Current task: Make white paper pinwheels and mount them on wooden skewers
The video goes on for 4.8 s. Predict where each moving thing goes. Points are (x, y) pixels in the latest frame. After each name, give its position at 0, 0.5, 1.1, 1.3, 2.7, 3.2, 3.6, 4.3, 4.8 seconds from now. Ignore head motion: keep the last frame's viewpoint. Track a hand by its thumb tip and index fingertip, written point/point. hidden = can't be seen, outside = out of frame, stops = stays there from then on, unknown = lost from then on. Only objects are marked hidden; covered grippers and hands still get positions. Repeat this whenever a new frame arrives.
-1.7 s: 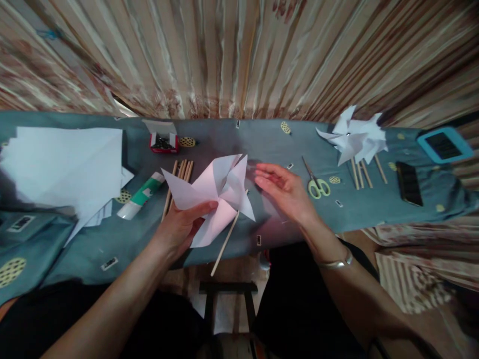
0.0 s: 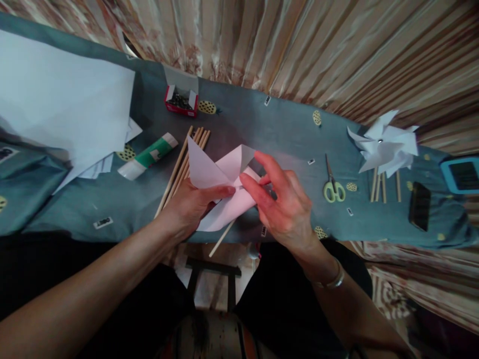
white paper pinwheel: (234, 186) (233, 188) (233, 188) (233, 188) (232, 185) (232, 185) (232, 184) (222, 170) (225, 174)
left hand: (238, 191)/(233, 174) (236, 192)/(232, 174) (239, 193)/(233, 178) (240, 190)/(234, 178) (235, 188)/(228, 176) (237, 187)/(231, 176) (236, 187)/(228, 178) (227, 172)/(216, 156) (225, 175)/(217, 169)
right hand: (253, 191)/(235, 177) (253, 193)/(233, 182) (253, 193)/(233, 186) (253, 193)/(231, 187) (261, 195)/(234, 186) (257, 197)/(231, 185) (260, 196)/(235, 183) (291, 185)/(284, 182) (284, 185)/(277, 186)

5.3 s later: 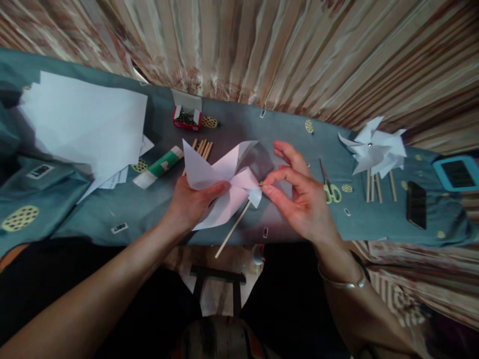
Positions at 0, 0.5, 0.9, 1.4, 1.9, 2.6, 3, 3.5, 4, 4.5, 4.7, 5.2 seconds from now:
metal thumbtack: (261, 184) (236, 190) (236, 191) (237, 194) (233, 193) (233, 190) stops
left hand: (232, 184)/(221, 181) (236, 190)/(226, 183) (237, 191)/(227, 184) (236, 195)/(229, 192) (232, 193)/(226, 190) (233, 191)/(224, 185) (236, 189)/(222, 181) (234, 187)/(222, 178) (233, 188)/(222, 181) stops
right hand: (264, 187)/(261, 185) (243, 193)/(236, 192) (243, 194)/(236, 195) (239, 197)/(238, 198) (237, 195)/(238, 183) (231, 193)/(261, 144) (233, 190)/(252, 146) (234, 191)/(254, 147) (233, 190)/(253, 146) (233, 192)/(252, 148) stops

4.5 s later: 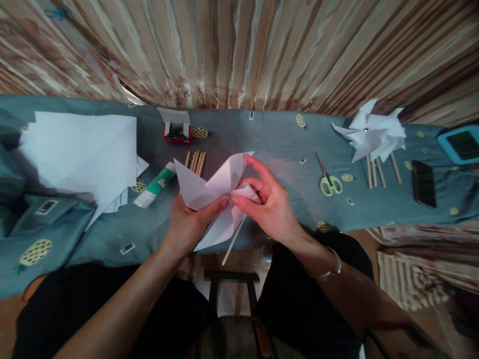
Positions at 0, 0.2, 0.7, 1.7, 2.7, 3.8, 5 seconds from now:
white paper pinwheel: (228, 194) (228, 195) (228, 195) (228, 196) (227, 197) (228, 196) (301, 181)
metal thumbtack: (230, 197) (230, 198) (229, 197) (230, 197) (229, 198) (229, 197) (304, 181)
left hand: (229, 201)/(219, 191) (233, 201)/(220, 192) (230, 201)/(220, 194) (230, 201)/(221, 194) (229, 200)/(220, 196) (228, 199)/(220, 194) (247, 216)/(246, 202)
right hand: (229, 203)/(243, 156) (229, 203)/(243, 156) (229, 201)/(241, 158) (228, 200)/(237, 165) (228, 199)/(237, 169) (228, 198)/(237, 168) (304, 185)/(311, 159)

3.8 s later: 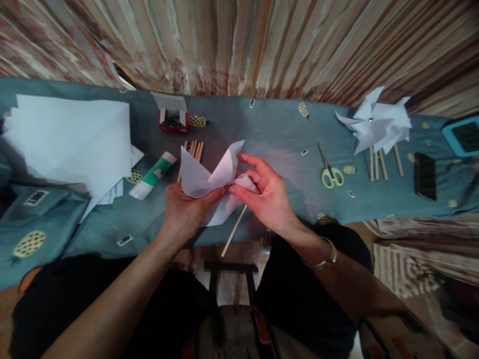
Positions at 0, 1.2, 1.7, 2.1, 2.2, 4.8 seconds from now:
white paper pinwheel: (227, 186) (303, 171) (279, 194) (285, 231) (287, 247) (306, 221)
wooden skewer: (242, 214) (242, 214) (238, 225) (249, 200) (243, 195) (258, 222)
metal thumbtack: (228, 187) (306, 171) hidden hidden hidden hidden
left hand: (227, 190)/(218, 184) (246, 208)/(245, 194) (245, 210)/(247, 203) (242, 206)/(243, 209) (239, 201)/(240, 199) (245, 233)/(252, 231)
right hand: (227, 188)/(236, 157) (306, 175)/(314, 148) (288, 197)/(297, 161) unknown

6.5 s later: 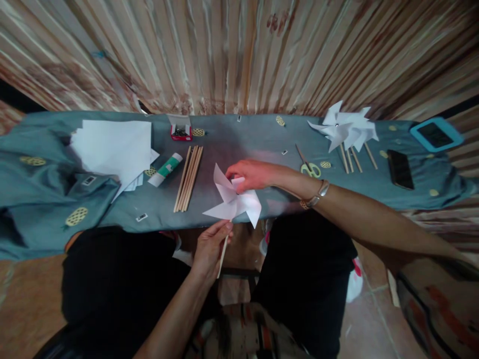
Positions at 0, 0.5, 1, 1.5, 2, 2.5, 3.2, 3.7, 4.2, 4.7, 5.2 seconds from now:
white paper pinwheel: (236, 197) (235, 202) (236, 200) (236, 199) (235, 200) (236, 199) (232, 163) (238, 137) (229, 133) (233, 135) (232, 136)
wooden skewer: (225, 242) (230, 242) (230, 241) (230, 239) (229, 239) (230, 239) (227, 208) (227, 177) (223, 174) (227, 173) (227, 173)
metal thumbtack: hidden hidden hidden hidden hidden hidden (232, 163) (238, 136) (229, 134) (233, 135) (232, 137)
left hand: (237, 224)/(231, 222) (238, 227)/(234, 226) (238, 228)/(237, 226) (238, 227)/(237, 226) (236, 226)/(236, 225) (236, 229)/(236, 229) (233, 205)/(230, 203) (231, 177)/(229, 172) (228, 177)/(225, 171) (232, 176)/(228, 171) (232, 175)/(229, 172)
right hand: (239, 191)/(227, 184) (239, 194)/(230, 189) (239, 193)/(232, 190) (239, 192)/(232, 190) (237, 193)/(234, 193) (240, 193)/(234, 192) (259, 118)/(260, 106) (262, 125)/(253, 134) (245, 143)/(243, 146) (241, 149)/(242, 153) (235, 157)/(236, 160)

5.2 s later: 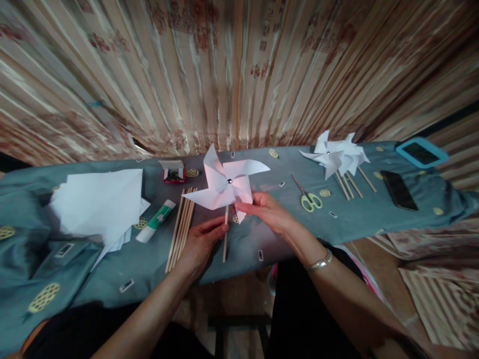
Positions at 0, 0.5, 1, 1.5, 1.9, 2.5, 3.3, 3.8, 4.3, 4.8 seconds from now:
white paper pinwheel: (229, 182) (229, 182) (229, 182) (223, 178) (221, 173) (243, 178) (249, 182) (245, 180) stops
metal thumbtack: (229, 182) (229, 181) (229, 181) (223, 178) (221, 173) (243, 178) (248, 182) (244, 180) stops
right hand: (234, 206)/(235, 206) (243, 198)/(242, 198) (237, 206)/(236, 203) (248, 216)/(249, 220) (213, 252)/(227, 256) (283, 166)/(280, 162) (267, 180)/(264, 177) (264, 184)/(261, 181) (260, 188)/(257, 188) (257, 190)/(256, 190)

